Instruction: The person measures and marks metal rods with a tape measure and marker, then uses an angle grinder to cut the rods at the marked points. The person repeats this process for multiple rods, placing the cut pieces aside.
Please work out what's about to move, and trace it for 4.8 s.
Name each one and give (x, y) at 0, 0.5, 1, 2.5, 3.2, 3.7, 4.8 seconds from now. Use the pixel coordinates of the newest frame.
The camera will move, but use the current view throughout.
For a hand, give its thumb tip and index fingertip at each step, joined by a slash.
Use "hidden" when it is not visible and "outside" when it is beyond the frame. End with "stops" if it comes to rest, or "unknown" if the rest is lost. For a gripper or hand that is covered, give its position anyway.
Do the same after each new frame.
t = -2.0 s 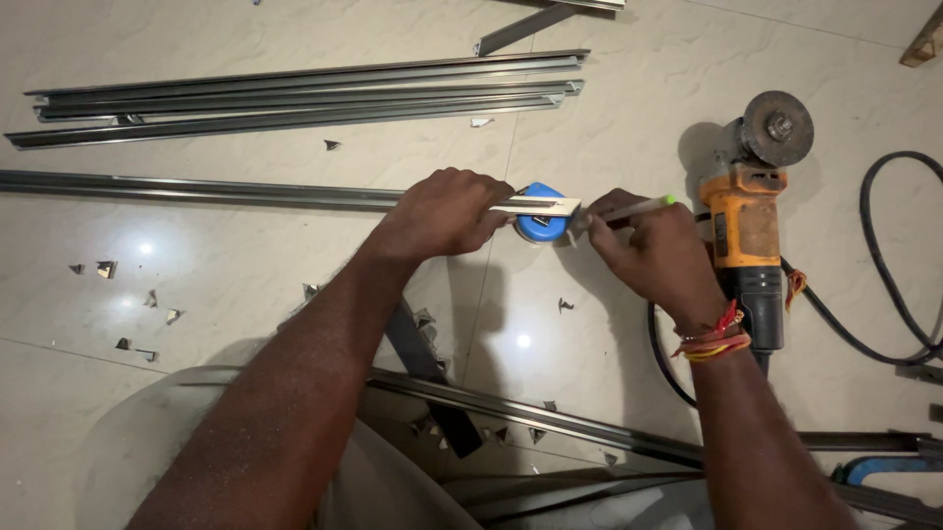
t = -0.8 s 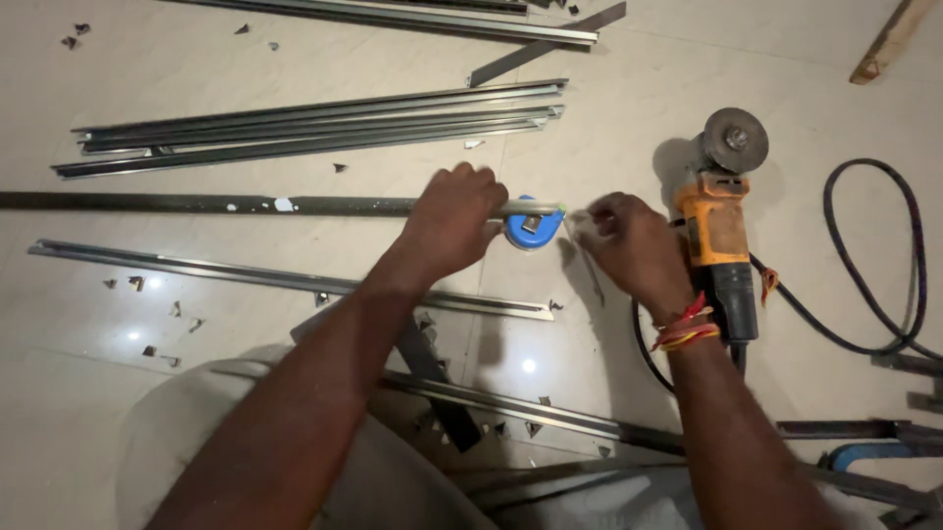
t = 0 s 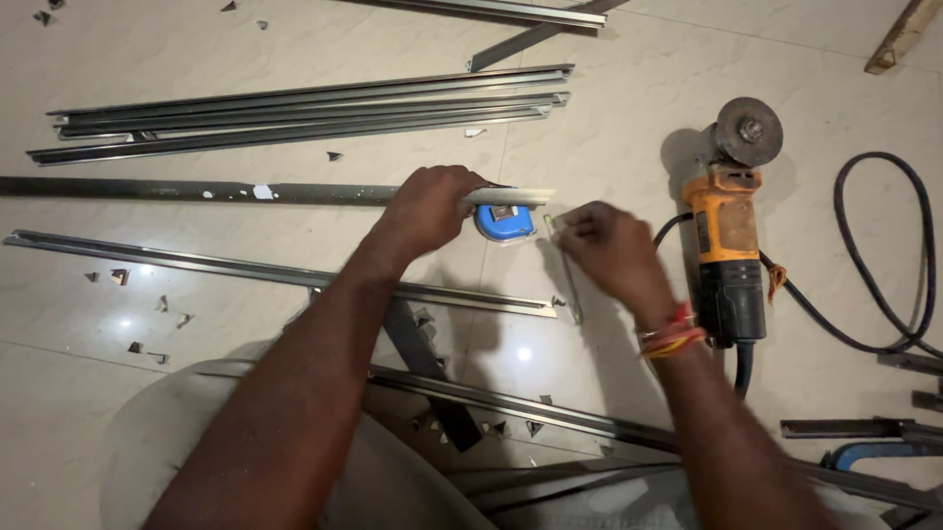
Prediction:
orange and black angle grinder: (728, 227) (726, 226) (719, 239) (769, 256) (728, 271) (737, 270) (711, 273)
long metal rod with white spots: (264, 191) (265, 188) (265, 188) (265, 185) (250, 200) stops
left hand: (469, 207)/(487, 192) (469, 193)/(509, 155) (556, 252)/(576, 219) (534, 195)/(523, 165) (501, 209)/(496, 205) (519, 257)/(488, 205) (481, 198)/(474, 210)
right hand: (556, 236)/(569, 221) (697, 262)/(730, 245) (713, 226)/(686, 242) (745, 246)/(730, 247) (702, 259)/(695, 250) (705, 256)/(701, 247) (674, 274)/(682, 252)

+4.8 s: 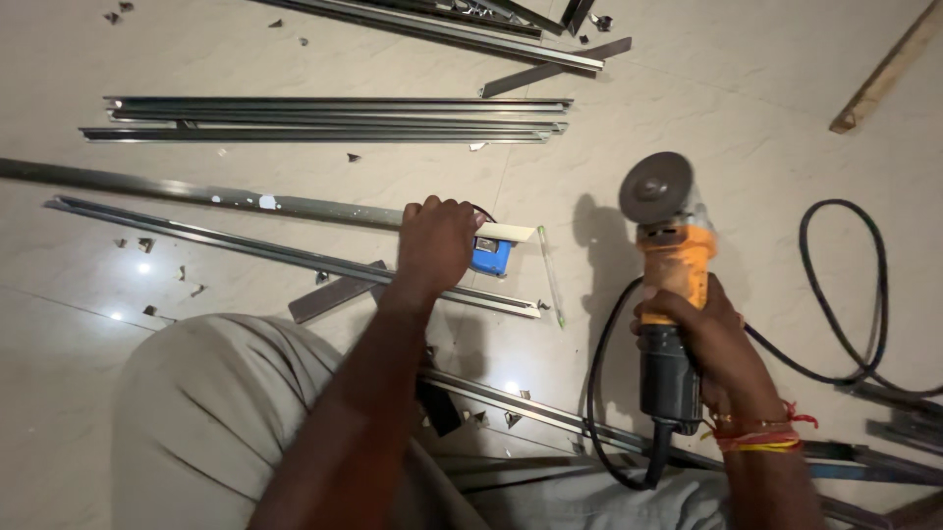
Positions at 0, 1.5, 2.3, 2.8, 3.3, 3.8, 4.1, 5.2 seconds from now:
orange and black angle grinder: (673, 289) (623, 280) stops
left hand: (479, 217)/(472, 228) (498, 224)/(488, 233) (497, 223)/(487, 231) stops
right hand: (649, 297)/(659, 280) (594, 300)/(624, 270) (591, 299)/(618, 267) (596, 301)/(625, 265) stops

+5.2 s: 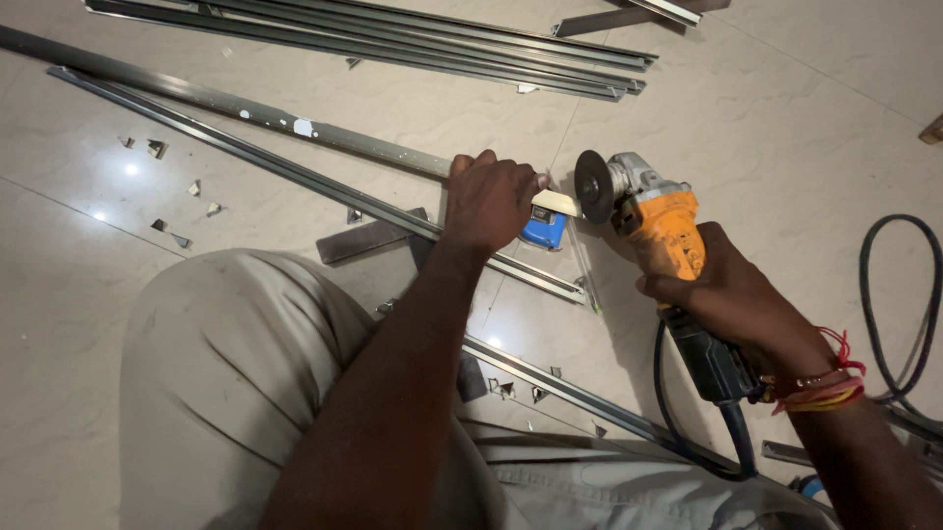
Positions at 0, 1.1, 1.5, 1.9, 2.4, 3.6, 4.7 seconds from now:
orange and black angle grinder: (673, 265) (672, 267) (669, 269) (668, 273) (691, 276) (651, 285) (641, 286)
long metal rod with white spots: (304, 128) (305, 128) (307, 127) (307, 126) (305, 112) (245, 68) (242, 70)
left hand: (544, 176)/(531, 190) (546, 178)/(531, 191) (547, 179)/(531, 193) (546, 178)/(531, 191) (544, 197)/(525, 182) (525, 182)/(492, 151) (525, 184)/(492, 146)
right hand: (642, 281)/(678, 246) (638, 282)/(673, 251) (640, 289)/(669, 255) (636, 290)/(669, 260) (671, 278)/(671, 261) (645, 293)/(625, 268) (635, 295)/(616, 267)

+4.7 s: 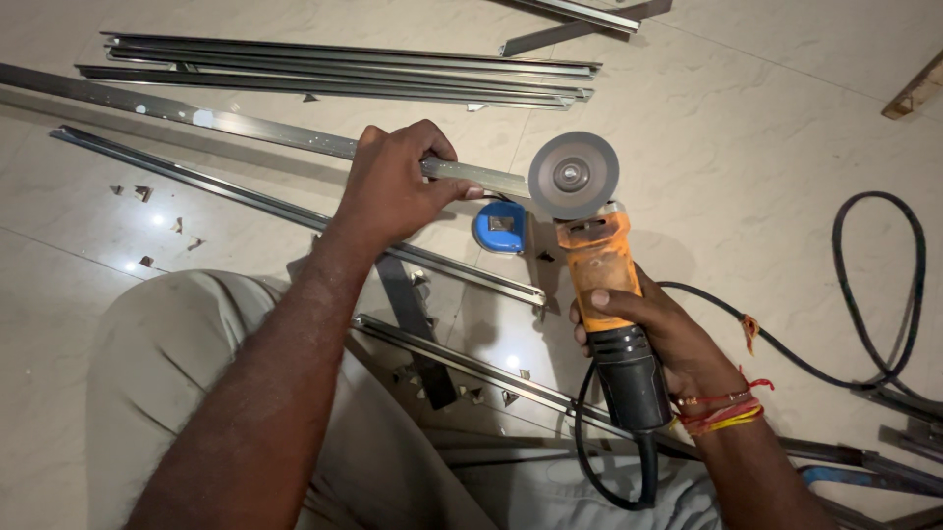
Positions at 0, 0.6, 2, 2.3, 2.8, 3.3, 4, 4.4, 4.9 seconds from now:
long metal rod with white spots: (203, 119) (203, 120) (213, 118) (214, 118) (221, 116) (228, 116) stops
left hand: (481, 197)/(447, 165) (477, 199)/(445, 170) (479, 198)/(450, 173) (481, 197)/(450, 167) (483, 198)/(455, 173) (489, 201)/(460, 177) stops
right hand: (595, 294)/(584, 269) (592, 295)/(581, 270) (584, 294)/(578, 265) (584, 296)/(579, 262) (581, 294)/(577, 263) (578, 292)/(576, 261) (575, 296)/(574, 262) stops

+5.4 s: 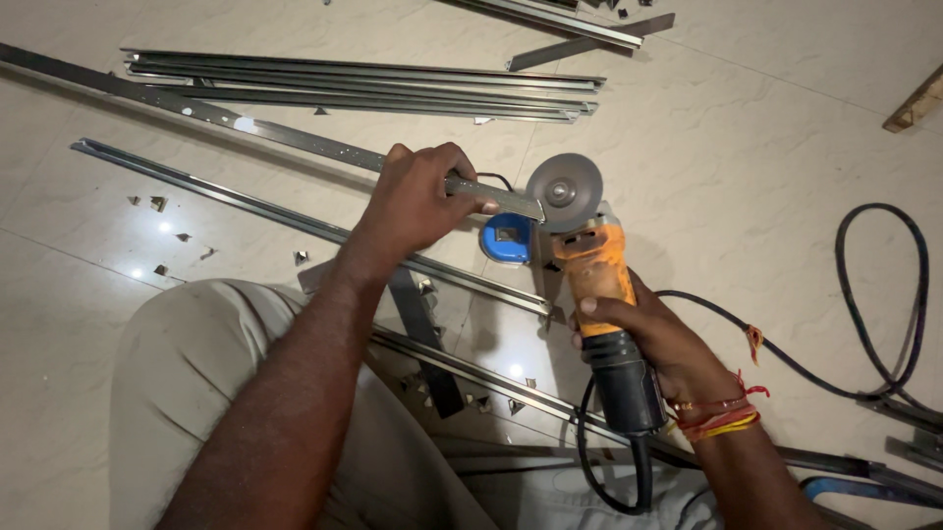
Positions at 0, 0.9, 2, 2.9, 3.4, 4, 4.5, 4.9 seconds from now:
orange and black angle grinder: (598, 291) (656, 279) (685, 255) (724, 232) (723, 243) stops
white marker pen with green tip: (538, 277) (538, 277) (538, 277) (538, 277) (538, 277) (551, 275) (576, 249) (550, 282)
long metal rod with white spots: (245, 125) (287, 129) (327, 126) (327, 126) (327, 125) (338, 128) (329, 119) (329, 137)
left hand: (494, 210)/(466, 190) (504, 201)/(501, 181) (643, 385)/(699, 328) (498, 185)/(497, 155) (463, 182)/(461, 157) (485, 179)/(482, 162) (503, 158)/(486, 165) (507, 202)/(491, 189)
right hand: (584, 303)/(580, 276) (650, 280)/(628, 281) (687, 254)/(654, 261) (735, 218)/(692, 225) (692, 261)/(729, 269) (556, 277)/(578, 286) (591, 273)/(606, 257) (558, 308)/(567, 294)

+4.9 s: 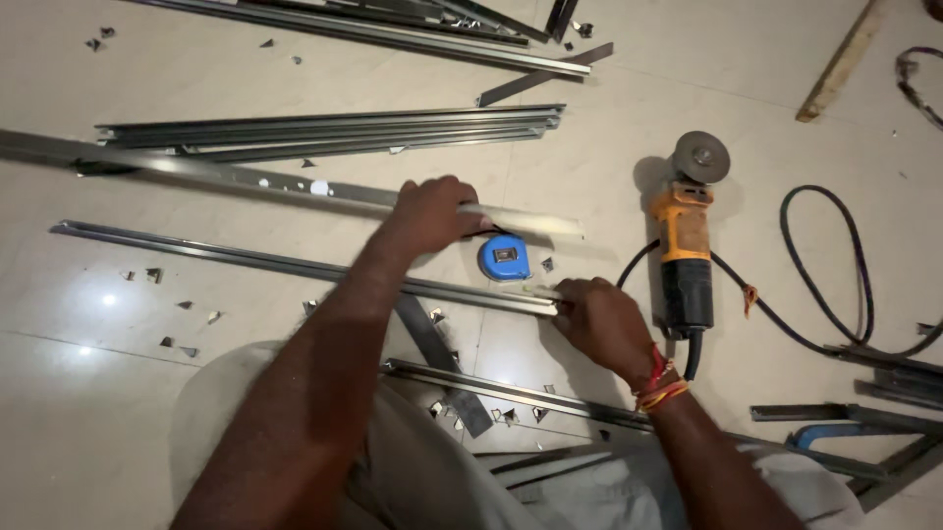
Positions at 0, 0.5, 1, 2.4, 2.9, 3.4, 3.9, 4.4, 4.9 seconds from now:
white marker pen with green tip: (548, 293) (596, 274) (622, 257) (614, 258) (593, 265) (618, 255) (615, 253) (625, 251) (625, 246)
long metal rod with white spots: (318, 188) (345, 225) (338, 226) (340, 221) (340, 221) (335, 221) (333, 221) (341, 223) (345, 225)
shiny metal channel with mitred ends: (306, 268) (328, 260) (323, 224) (333, 221) stops
left hand: (490, 226)/(471, 216) (493, 235)/(476, 226) (471, 257)/(478, 246) (471, 248)/(478, 234) (468, 245)/(476, 235) (468, 244)/(478, 235) (471, 243)/(479, 234) (474, 253)/(480, 237) (478, 261)/(482, 243)
right hand: (553, 316)/(558, 302) (574, 299)/(582, 282) (588, 276)/(594, 273) (580, 275)/(583, 277) (577, 275)/(589, 270) (578, 275)/(579, 287) (590, 269)/(611, 273) (590, 263)/(584, 271) (584, 259)/(580, 272)

